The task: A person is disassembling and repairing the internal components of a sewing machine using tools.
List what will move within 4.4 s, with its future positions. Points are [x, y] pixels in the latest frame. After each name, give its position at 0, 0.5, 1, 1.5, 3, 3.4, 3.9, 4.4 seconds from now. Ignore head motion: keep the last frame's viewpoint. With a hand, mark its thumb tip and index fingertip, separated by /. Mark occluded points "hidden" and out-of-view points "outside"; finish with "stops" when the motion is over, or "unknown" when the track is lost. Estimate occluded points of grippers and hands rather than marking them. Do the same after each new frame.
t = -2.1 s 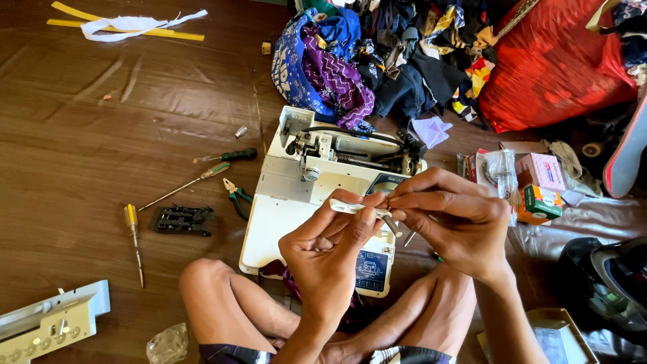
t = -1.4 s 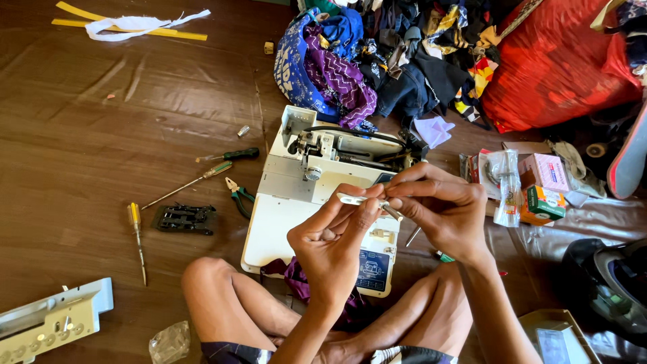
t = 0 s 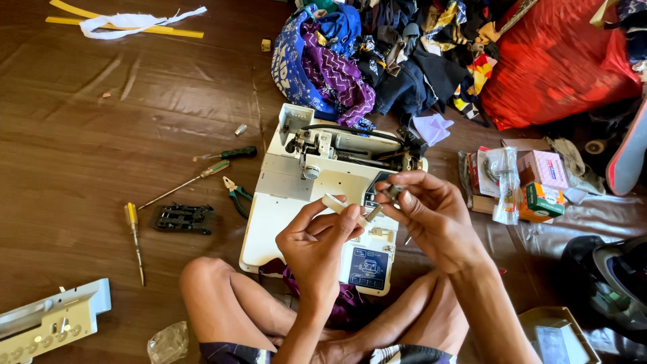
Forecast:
left hand: [356, 208]/[349, 204] [356, 207]/[344, 202] [356, 205]/[343, 194] [360, 214]/[348, 201] [356, 222]/[347, 212] [360, 221]/[345, 212] [365, 224]/[343, 214] [356, 220]/[341, 209]
right hand: [400, 199]/[393, 184] [390, 210]/[384, 193] [377, 210]/[373, 196] [377, 222]/[368, 211] [375, 227]/[366, 217] [377, 219]/[368, 213] [374, 217]/[362, 210] [380, 210]/[369, 206]

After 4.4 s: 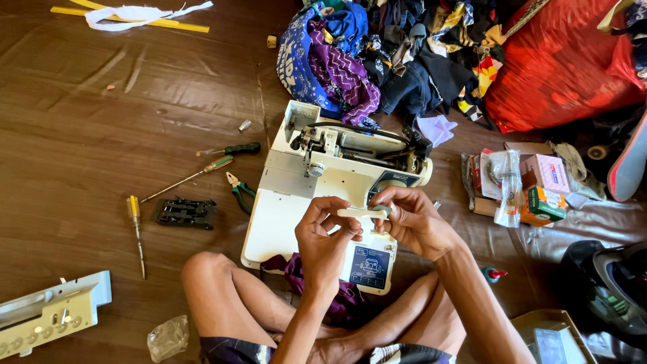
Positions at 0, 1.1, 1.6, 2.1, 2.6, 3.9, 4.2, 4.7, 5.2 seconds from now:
left hand: [364, 217]/[349, 205] [366, 214]/[358, 207] [363, 210]/[355, 201] [366, 211]/[366, 208] [367, 192]/[363, 193] [351, 182]/[349, 186] stops
right hand: [388, 208]/[376, 203] [394, 193]/[382, 193] [391, 192]/[380, 190] [377, 216]/[371, 207] [376, 196]/[373, 189] [371, 155]/[363, 160] [371, 159]/[359, 160] [396, 158]/[379, 160] [395, 163]/[384, 162]

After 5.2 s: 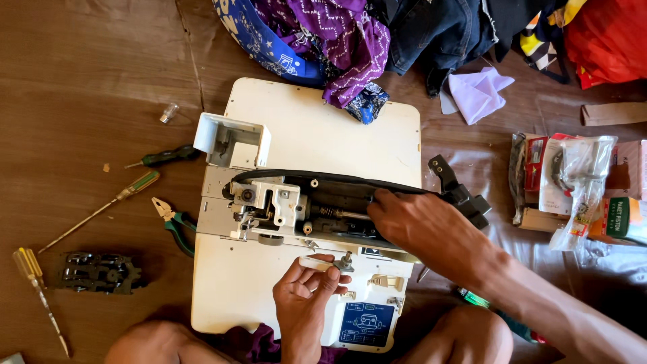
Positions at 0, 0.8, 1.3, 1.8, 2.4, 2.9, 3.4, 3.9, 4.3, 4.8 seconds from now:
right hand: [407, 217]/[386, 216] [413, 228]/[352, 208] [440, 219]/[435, 216] [419, 208]/[427, 215] [420, 218]/[401, 217] [352, 221]/[352, 224] [353, 217]/[353, 225] [359, 220]/[355, 225] [358, 221]/[360, 231] [359, 232]/[363, 237]

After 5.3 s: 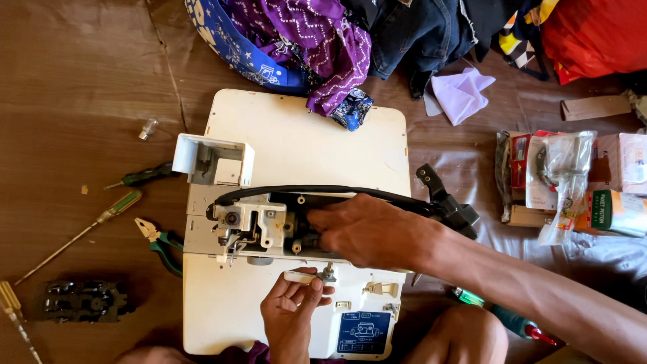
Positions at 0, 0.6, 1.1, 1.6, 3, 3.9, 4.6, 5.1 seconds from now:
left hand: [320, 280]/[317, 272] [321, 281]/[318, 273] [321, 282]/[319, 272] [323, 280]/[321, 272] [316, 289]/[314, 281] outside outside outside
right hand: [342, 241]/[349, 249] [341, 234]/[347, 246] [382, 230]/[313, 224] [400, 242]/[356, 228] [361, 243]/[348, 233] outside outside outside

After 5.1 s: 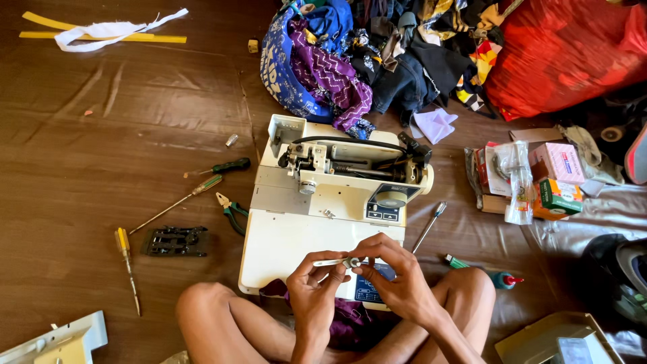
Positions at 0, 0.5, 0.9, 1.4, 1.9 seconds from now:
left hand: [347, 263]/[342, 258] [332, 255]/[333, 255] [316, 223]/[315, 223] [308, 221]/[306, 230] [302, 257]/[301, 259]
right hand: [356, 267]/[350, 256] [347, 257]/[346, 254] [329, 219]/[329, 216] [331, 227]/[330, 224] [351, 303]/[338, 306]

